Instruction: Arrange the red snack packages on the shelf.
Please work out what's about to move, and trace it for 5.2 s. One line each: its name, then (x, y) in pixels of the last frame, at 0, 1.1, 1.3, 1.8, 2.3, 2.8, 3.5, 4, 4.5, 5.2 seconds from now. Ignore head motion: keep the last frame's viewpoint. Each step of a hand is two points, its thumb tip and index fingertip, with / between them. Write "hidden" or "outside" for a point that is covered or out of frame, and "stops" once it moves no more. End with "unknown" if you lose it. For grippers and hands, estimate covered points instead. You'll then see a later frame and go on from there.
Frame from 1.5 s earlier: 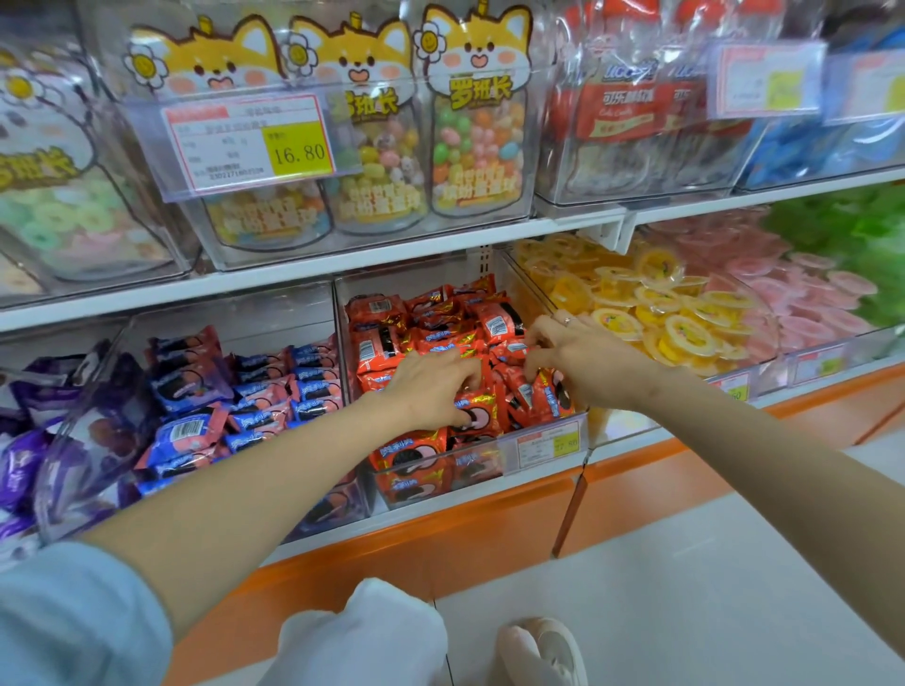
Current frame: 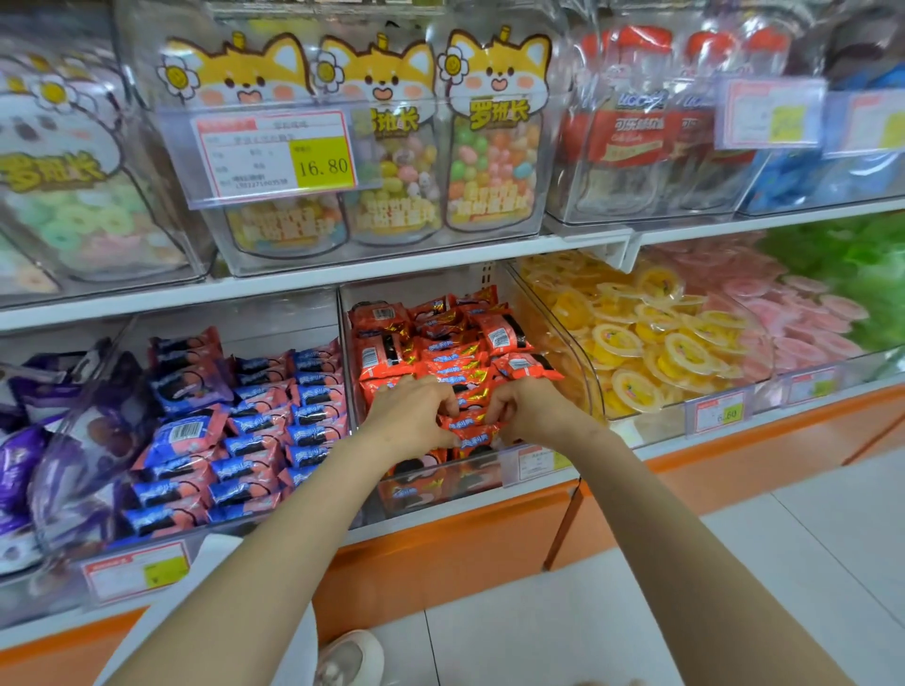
red cookie snack packet: (525, 371) (476, 376) (464, 378) (410, 365) (393, 355) (405, 374) (443, 365) (412, 345) (415, 349) (420, 352)
red cookie snack packet: (499, 332) (499, 332) (499, 332) (496, 344) (475, 364) (457, 394) stops
red cookie snack packet: hidden hidden hidden hidden hidden (502, 355) (506, 346) (459, 369) stops
left hand: (464, 434)/(458, 406) (474, 371)/(469, 351) (456, 375)/(451, 364) (410, 355)/(400, 343) (391, 339)/(369, 333) (399, 361)/(385, 350) (468, 362)/(465, 343) (421, 350)/(411, 334) (425, 352)/(411, 334) (429, 360)/(416, 342)
right hand: (499, 441)/(487, 423) (496, 366)/(497, 362) (509, 364)/(500, 362) (490, 353)/(485, 335) (479, 365)/(505, 357) (558, 356)/(539, 347) (529, 312)/(542, 314) (512, 350)/(499, 327) (497, 364)/(496, 326) (498, 340)/(489, 331)

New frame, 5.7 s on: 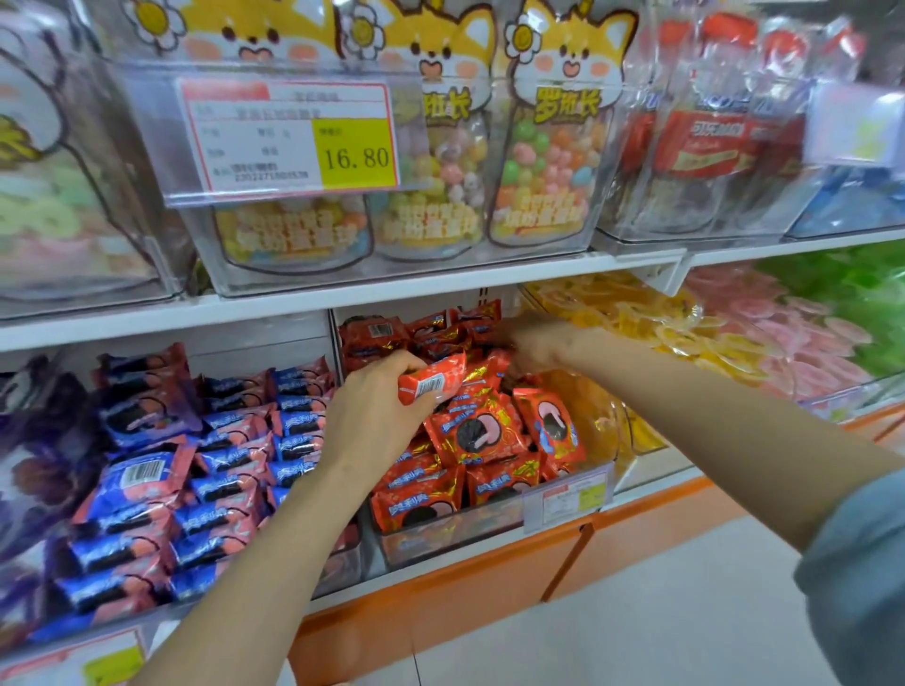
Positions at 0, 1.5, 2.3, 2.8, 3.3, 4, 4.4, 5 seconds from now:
red cookie snack packet: (433, 380) (439, 386) (438, 390) (422, 372) (488, 343) (501, 347) (498, 351) hidden
red cookie snack packet: (549, 424) (549, 424) (549, 424) (556, 463) (579, 412) (732, 418) (717, 418) (543, 339)
left hand: (444, 388)/(427, 364) (446, 393)/(434, 368) (449, 397)/(434, 371) (433, 379)/(418, 364) (486, 351)/(470, 318) (496, 351)/(498, 330) (481, 376)/(469, 342) (454, 324)/(435, 304)
right hand: (501, 380)/(495, 342) (512, 368)/(494, 351) (546, 377)/(526, 378) (568, 443)/(529, 410) (580, 405)/(568, 375) (634, 419)/(646, 395) (622, 434)/(637, 412) (531, 347)/(529, 321)

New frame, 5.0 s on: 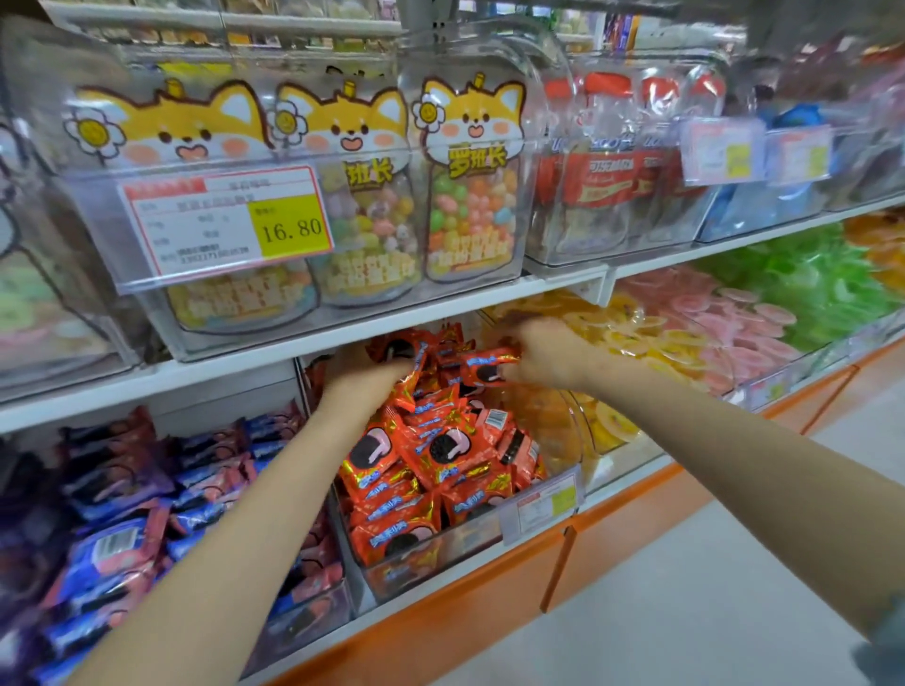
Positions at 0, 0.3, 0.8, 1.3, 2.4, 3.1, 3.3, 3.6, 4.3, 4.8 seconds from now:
red cookie snack packet: (402, 362) (381, 374) (416, 369) (415, 392) (458, 397) (479, 402) stops
left hand: (414, 354)/(394, 337) (381, 382)/(379, 374) (422, 380)/(396, 358) (417, 380)/(370, 336) (444, 386)/(440, 381) (390, 377)/(400, 380) (391, 379)/(401, 382) (391, 380)/(400, 383) (401, 384)/(414, 385) (477, 442)/(491, 423)
right hand: (490, 366)/(485, 341) (475, 380)/(474, 366) (468, 372)/(465, 368) (502, 420)/(481, 401) (471, 401)/(466, 381) (492, 391)/(479, 373) (479, 406)/(479, 387) (461, 401)/(485, 388) (546, 452)/(508, 439) (537, 442)/(525, 417)

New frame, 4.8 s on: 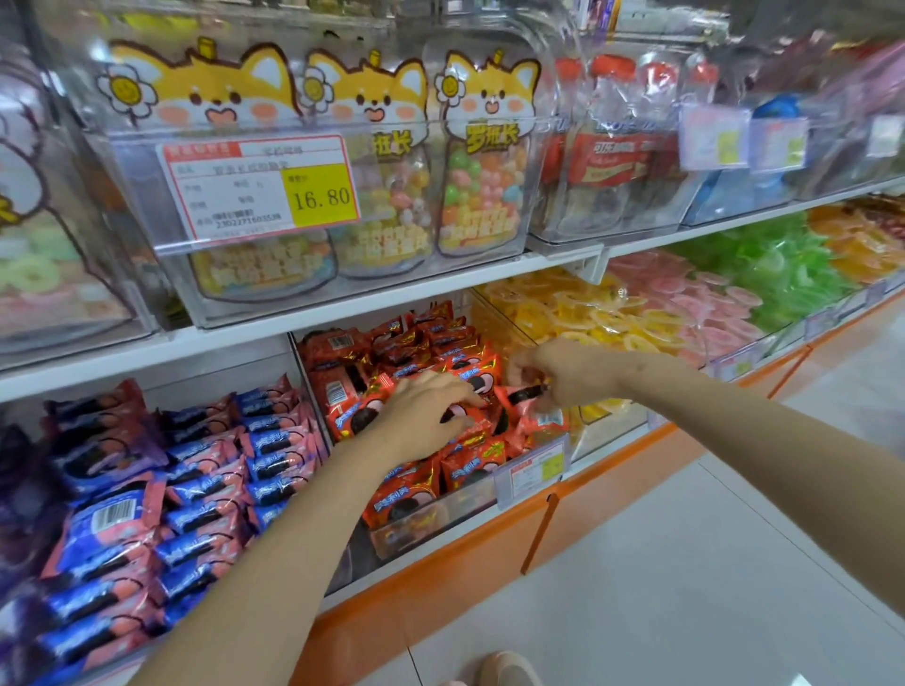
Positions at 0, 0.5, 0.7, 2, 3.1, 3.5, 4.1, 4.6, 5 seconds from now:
red cookie snack packet: (537, 410) (470, 375) (439, 373) (409, 379) (420, 401) (415, 402) (409, 395) (414, 400) (391, 388)
red cookie snack packet: hidden (510, 425) (510, 425) (488, 404) (488, 380) (488, 380) (486, 379) (481, 385) (501, 353)
left hand: (473, 414)/(485, 396) (483, 385)/(464, 352) (446, 373)/(435, 349) (426, 377)/(421, 354) (452, 369)/(453, 391) (452, 374)/(438, 391) (443, 372)/(430, 391) (448, 379)/(436, 392) (407, 380)/(425, 374)
right hand: (530, 412)/(519, 390) (483, 390)/(475, 358) (501, 382)/(482, 350) (503, 392)/(501, 392) (499, 388)/(492, 359) (503, 375)/(496, 358) (518, 354)/(522, 366) (478, 386)/(468, 354) (512, 354)/(492, 332)

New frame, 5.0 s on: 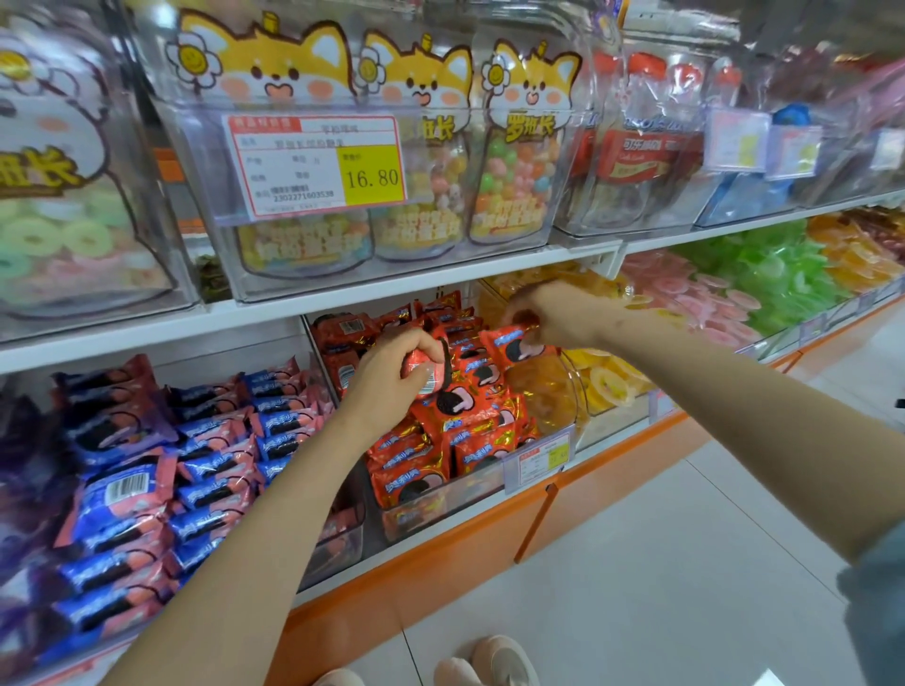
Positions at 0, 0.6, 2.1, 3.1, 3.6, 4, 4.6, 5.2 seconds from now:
red cookie snack packet: (427, 368) (420, 356) (485, 342) (490, 374) (483, 354) (485, 346) (514, 384) (491, 372)
red cookie snack packet: (512, 344) (497, 387) (495, 382) hidden hidden hidden hidden hidden
left hand: (422, 366)/(441, 360) (414, 361)/(432, 316) (438, 342)/(456, 339) (457, 351)/(459, 364) (444, 347)/(444, 364) (454, 353)/(451, 364) (473, 424)/(452, 370) (455, 412)/(451, 365)
right hand: (523, 345)/(504, 323) (500, 366)/(487, 350) (499, 363)/(500, 355) (515, 366)/(532, 367) (506, 347)/(509, 360) (509, 340)/(507, 338) (513, 393)/(498, 370) (505, 406)/(490, 362)

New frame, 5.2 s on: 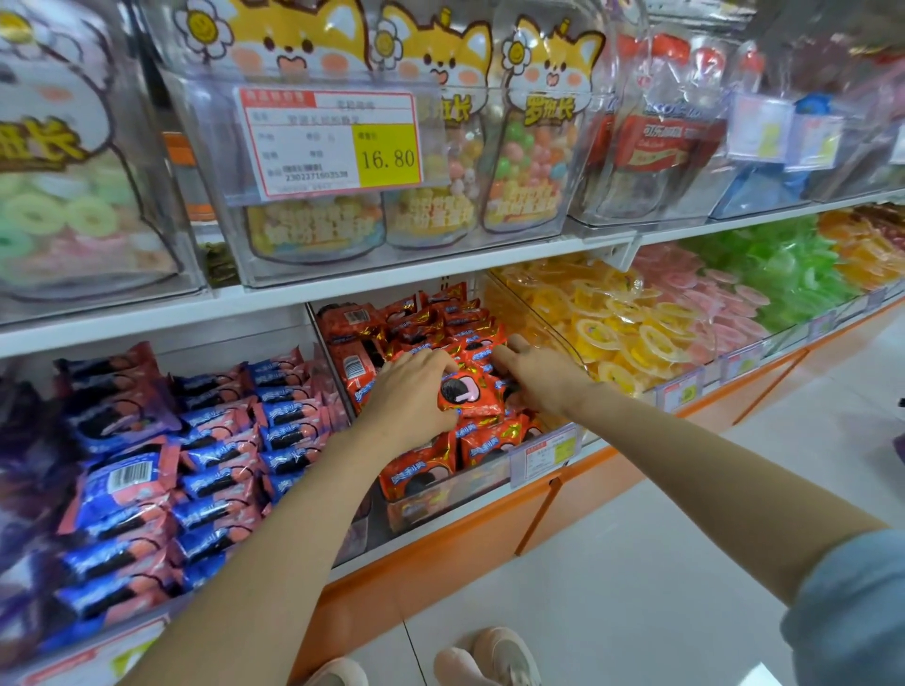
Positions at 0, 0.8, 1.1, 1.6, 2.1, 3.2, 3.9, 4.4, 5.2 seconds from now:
red cookie snack packet: (468, 390) (443, 369) (420, 381) (427, 375) (444, 370) (494, 371) (523, 353) (527, 399) (512, 403)
red cookie snack packet: hidden (540, 350) (528, 392) (515, 400) (511, 397) hidden (520, 404) hidden hidden
left hand: (462, 404)/(458, 357) (448, 369)/(441, 327) (430, 394)/(407, 341) (425, 392)/(412, 332) (457, 383)/(436, 324) (463, 347)/(466, 345) (460, 351)/(464, 354) (408, 339)/(413, 331) (358, 338)/(355, 323)
right hand: (511, 400)/(496, 354) (542, 351)/(544, 328) (527, 386)/(508, 367) (525, 406)/(508, 378) (529, 405)/(507, 381) (497, 375)/(501, 363) (522, 360)/(527, 339) (535, 415)/(513, 396) (529, 423)/(520, 393)

